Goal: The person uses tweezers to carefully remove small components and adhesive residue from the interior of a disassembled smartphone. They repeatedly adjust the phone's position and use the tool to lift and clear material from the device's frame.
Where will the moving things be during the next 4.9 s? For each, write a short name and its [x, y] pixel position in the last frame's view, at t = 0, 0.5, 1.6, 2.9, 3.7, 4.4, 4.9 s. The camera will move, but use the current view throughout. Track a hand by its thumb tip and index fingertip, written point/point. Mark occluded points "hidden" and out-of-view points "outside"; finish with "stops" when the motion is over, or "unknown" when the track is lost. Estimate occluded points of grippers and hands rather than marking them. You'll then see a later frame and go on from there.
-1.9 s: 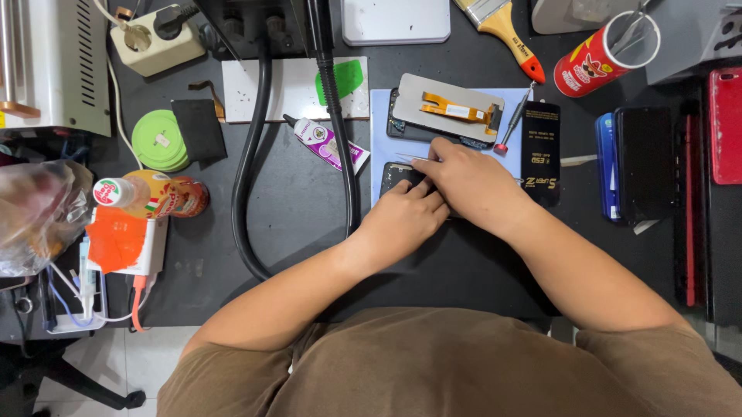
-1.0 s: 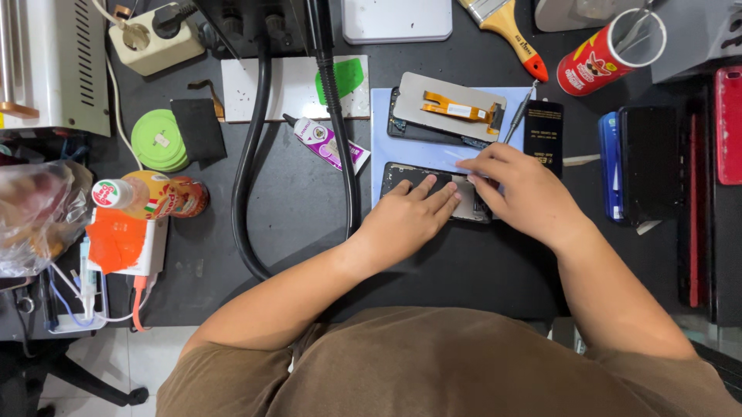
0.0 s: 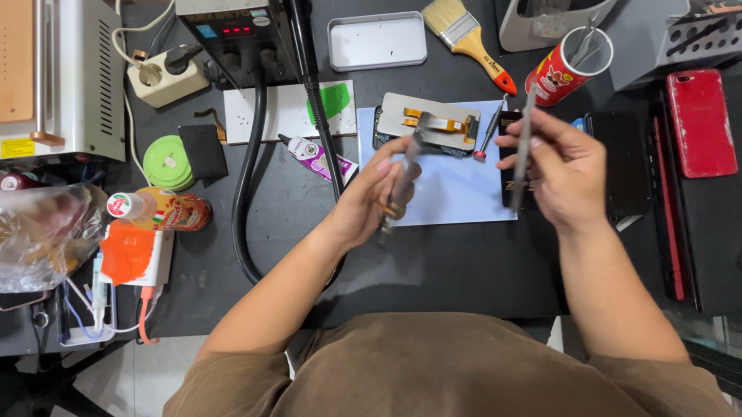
black disassembled smartphone frame: [401, 185] [384, 178] [403, 206] [403, 212] stops
metal tweezers: [523, 148] [486, 139] [466, 153] [466, 160] [467, 162] [470, 160] [463, 156]
left hand: [387, 159]/[416, 139] [359, 163]/[433, 164] [403, 194]/[440, 197] [410, 196]/[436, 210] stops
right hand: [533, 137]/[523, 111] [484, 162]/[486, 134] [445, 160]/[448, 142] [441, 163]/[450, 144] [450, 170]/[461, 139] [448, 167]/[464, 157] [446, 170]/[447, 167]

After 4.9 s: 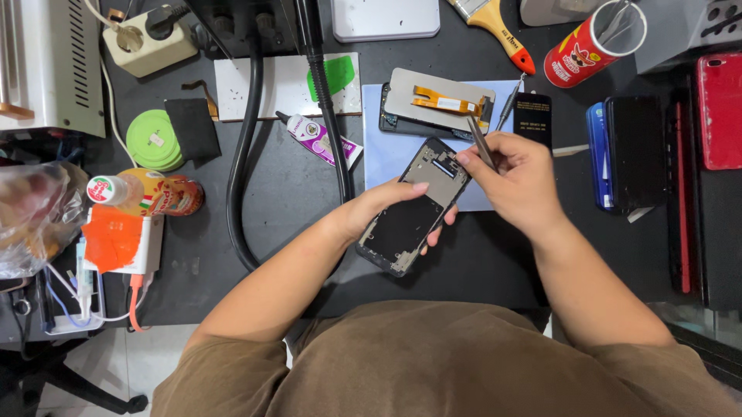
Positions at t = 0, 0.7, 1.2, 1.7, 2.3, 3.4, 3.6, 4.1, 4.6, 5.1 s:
metal tweezers: [481, 144] [488, 144] [487, 147] [487, 146] [488, 155] [484, 154] [480, 156] [484, 161] [481, 160] [476, 157]
left hand: [424, 183]/[451, 206] [420, 176]/[451, 198] [422, 176]/[453, 202] [425, 176]/[455, 204] [424, 180]/[453, 207] [426, 183]/[454, 211] [432, 190]/[456, 218] [431, 186]/[454, 229] [433, 188]/[455, 217] [430, 187]/[453, 211]
right hand: [462, 158]/[463, 155] [472, 165]/[465, 158] [474, 168]/[462, 159] [472, 163]/[466, 158] [476, 171]/[468, 162] [470, 165]/[471, 166] [462, 157]/[480, 169] [470, 171]/[473, 166] [466, 165]/[475, 167] [465, 168]/[469, 162]

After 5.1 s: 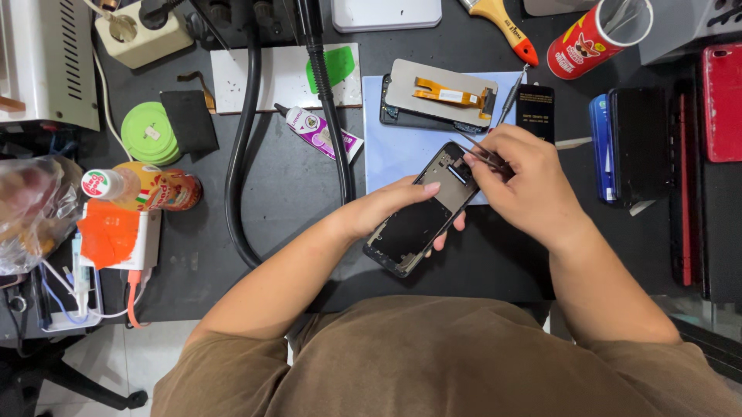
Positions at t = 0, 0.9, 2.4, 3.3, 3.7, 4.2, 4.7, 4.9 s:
metal tweezers: [483, 152] [489, 154] [491, 151] [469, 170] [465, 173] [506, 168] [532, 153] [514, 152]
left hand: [437, 183]/[459, 207] [436, 172]/[461, 219] [438, 181]/[460, 226] [441, 181]/[458, 227] [442, 180]/[458, 227] [429, 175]/[464, 205] [422, 165]/[463, 198] [427, 172]/[464, 201]
right hand: [472, 163]/[476, 157] [475, 151]/[484, 147] [462, 157]/[470, 134] [461, 149]/[469, 146] [462, 147]/[470, 146] [491, 137]/[495, 148] [499, 146]/[504, 139] [476, 153]/[480, 144]

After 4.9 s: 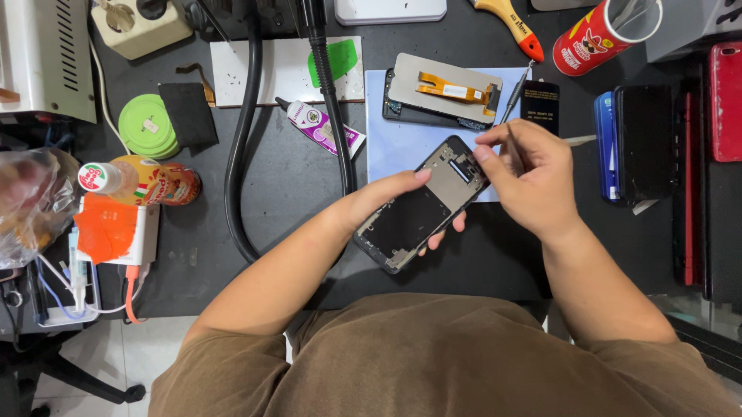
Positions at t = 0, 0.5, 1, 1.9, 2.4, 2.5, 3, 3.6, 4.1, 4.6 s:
black disassembled smartphone frame: [422, 205] [422, 209] [423, 211] [425, 210] [424, 209] [423, 208] [422, 204] [419, 201] [421, 208] [393, 236]
metal tweezers: [515, 151] [493, 152] [489, 150] [482, 152] [481, 160] [480, 157] [460, 157] [459, 162] [482, 183] [453, 248]
left hand: [427, 170]/[464, 200] [439, 179]/[459, 217] [442, 181]/[458, 220] [444, 181]/[457, 221] [444, 175]/[457, 219] [442, 175]/[456, 219] [444, 167]/[456, 212] [438, 162]/[458, 190] [436, 172]/[458, 196] [425, 197]/[431, 172]
right hand: [476, 151]/[480, 143] [466, 146]/[481, 152] [466, 150]/[479, 154] [467, 153]/[470, 146] [462, 148]/[469, 143] [461, 149]/[469, 140] [461, 145]/[465, 141] [464, 151]/[470, 148] [450, 164]/[471, 153] [417, 240]/[427, 177]

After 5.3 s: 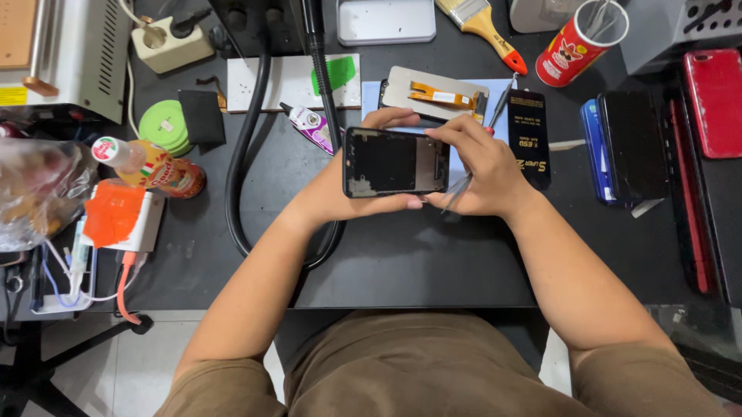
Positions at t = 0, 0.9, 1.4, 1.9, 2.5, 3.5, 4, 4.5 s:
metal tweezers: [457, 195] [442, 164] [441, 166] [441, 162] [433, 155] [432, 156] [467, 161] [484, 138]
left hand: [416, 209]/[409, 117] [422, 195]/[397, 139] [424, 194]/[396, 138] [425, 191]/[397, 139] [424, 191]/[396, 140] [425, 191]/[397, 139] [427, 200]/[405, 146] [413, 197]/[390, 134]
right hand: [427, 195]/[430, 132] [447, 183]/[442, 167] [449, 189]/[437, 170] [446, 184]/[434, 163] [439, 178]/[430, 161] [439, 178]/[429, 161] [453, 153]/[451, 137] [462, 145]/[467, 128]

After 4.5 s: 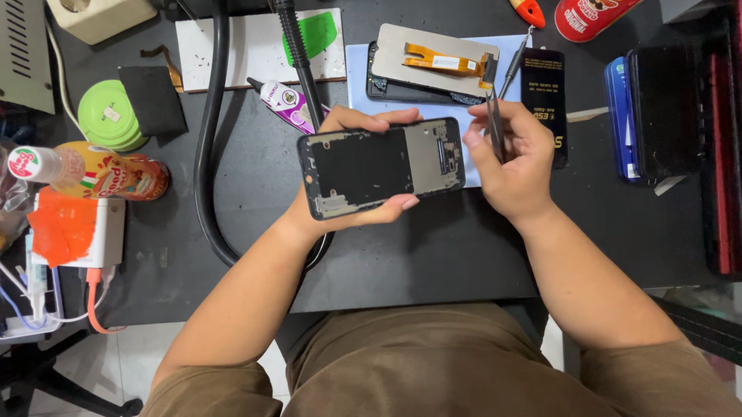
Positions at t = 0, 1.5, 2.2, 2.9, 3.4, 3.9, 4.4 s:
black disassembled smartphone frame: [383, 167] [383, 164] [382, 160] [381, 160] [393, 171] [416, 199] [417, 199]
metal tweezers: [495, 123] [518, 121] [506, 133] [491, 159] [492, 154] [457, 162] [460, 158]
left hand: [413, 203]/[384, 131] [408, 199]/[385, 129] [405, 199]/[386, 115] [402, 191]/[373, 124] [409, 198]/[400, 140] [430, 240]/[423, 174] [431, 240]/[425, 169]
right hand: [468, 132]/[474, 111] [500, 126]/[493, 147] [466, 145]/[465, 133] [462, 142]/[467, 143] [447, 151]/[457, 135] [425, 161]/[441, 166] [426, 159]/[450, 175]

